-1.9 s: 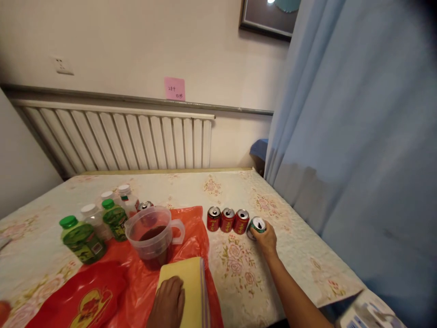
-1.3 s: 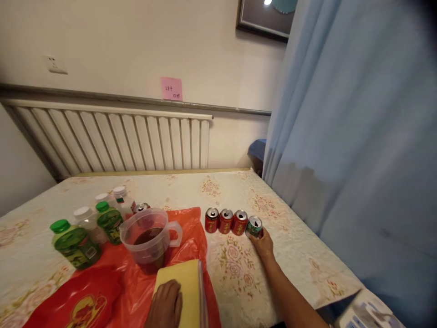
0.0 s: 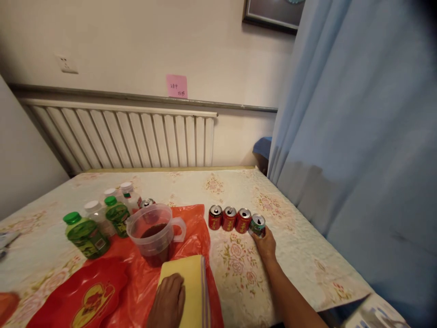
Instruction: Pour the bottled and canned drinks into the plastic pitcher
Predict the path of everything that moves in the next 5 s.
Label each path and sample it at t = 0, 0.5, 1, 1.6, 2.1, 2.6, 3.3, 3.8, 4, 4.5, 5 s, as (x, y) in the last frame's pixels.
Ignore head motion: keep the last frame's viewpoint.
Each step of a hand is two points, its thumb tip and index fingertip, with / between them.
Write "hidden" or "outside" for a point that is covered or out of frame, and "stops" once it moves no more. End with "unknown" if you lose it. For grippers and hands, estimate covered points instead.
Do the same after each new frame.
red drink can: (149, 204) (149, 204) (149, 204) (149, 204) (149, 204) (149, 204) (149, 204) (147, 216) (146, 209) (105, 218) (74, 263)
left hand: (184, 287)/(186, 282) (181, 287)/(185, 285) (178, 293)/(184, 291) (177, 297)/(183, 295) (156, 296)/(162, 300) (110, 254)/(117, 256) (112, 259)/(114, 264) (114, 261)/(116, 264) (111, 260)/(114, 264) (90, 260)/(100, 257) unknown
right hand: (254, 232)/(261, 224) (258, 236)/(265, 231) (256, 252)/(258, 246) (249, 260)/(251, 255) unknown

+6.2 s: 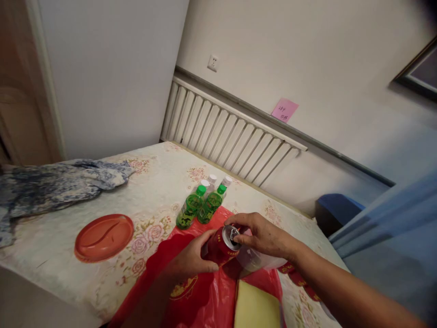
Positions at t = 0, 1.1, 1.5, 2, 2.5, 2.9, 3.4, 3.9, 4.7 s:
red drink can: (223, 245) (227, 250) (220, 241) (215, 240) (211, 238) (211, 237) (210, 237) stops
clear plastic pitcher: (255, 259) (255, 259) (255, 259) (252, 250) (250, 241) (256, 239) (257, 249) (258, 261) (257, 261)
left hand: (219, 269)/(226, 233) (223, 277)/(231, 240) (219, 262)/(223, 231) (212, 260)/(217, 231) (208, 259)/(212, 229) stops
right hand: (235, 240)/(224, 233) (240, 244)/(227, 239) (287, 227)/(285, 221) unknown

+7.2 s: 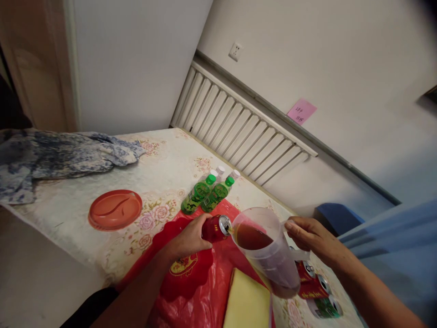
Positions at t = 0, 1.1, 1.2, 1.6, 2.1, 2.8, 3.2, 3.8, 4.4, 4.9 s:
red drink can: (216, 229) (216, 229) (216, 229) (216, 229) (215, 227) (216, 225) (217, 227) (219, 239) (270, 313) outside
clear plastic pitcher: (266, 251) (265, 251) (265, 251) (266, 251) (262, 248) (256, 231) (256, 239) (258, 237) stops
left hand: (209, 245)/(217, 220) (208, 244)/(217, 220) (208, 244)/(217, 221) (208, 244)/(217, 221) (209, 243)/(216, 220) (210, 241)/(216, 219) (211, 243)/(218, 221) (212, 256)/(221, 227) outside/(269, 293) outside/(297, 320)
right hand: (283, 222)/(293, 240) (282, 223)/(294, 240) (281, 224)/(294, 240) (282, 224)/(293, 241) (287, 223)/(298, 242) (286, 228)/(289, 243) (283, 241)/(286, 255) unknown

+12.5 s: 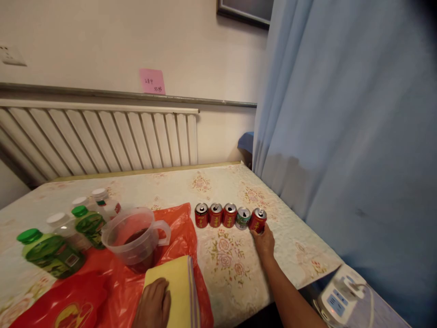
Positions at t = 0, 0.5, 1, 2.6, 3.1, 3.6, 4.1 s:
left hand: (168, 292)/(169, 284) (168, 292)/(169, 284) (168, 292)/(169, 284) (158, 305)/(166, 298) (90, 280)/(100, 278) unknown

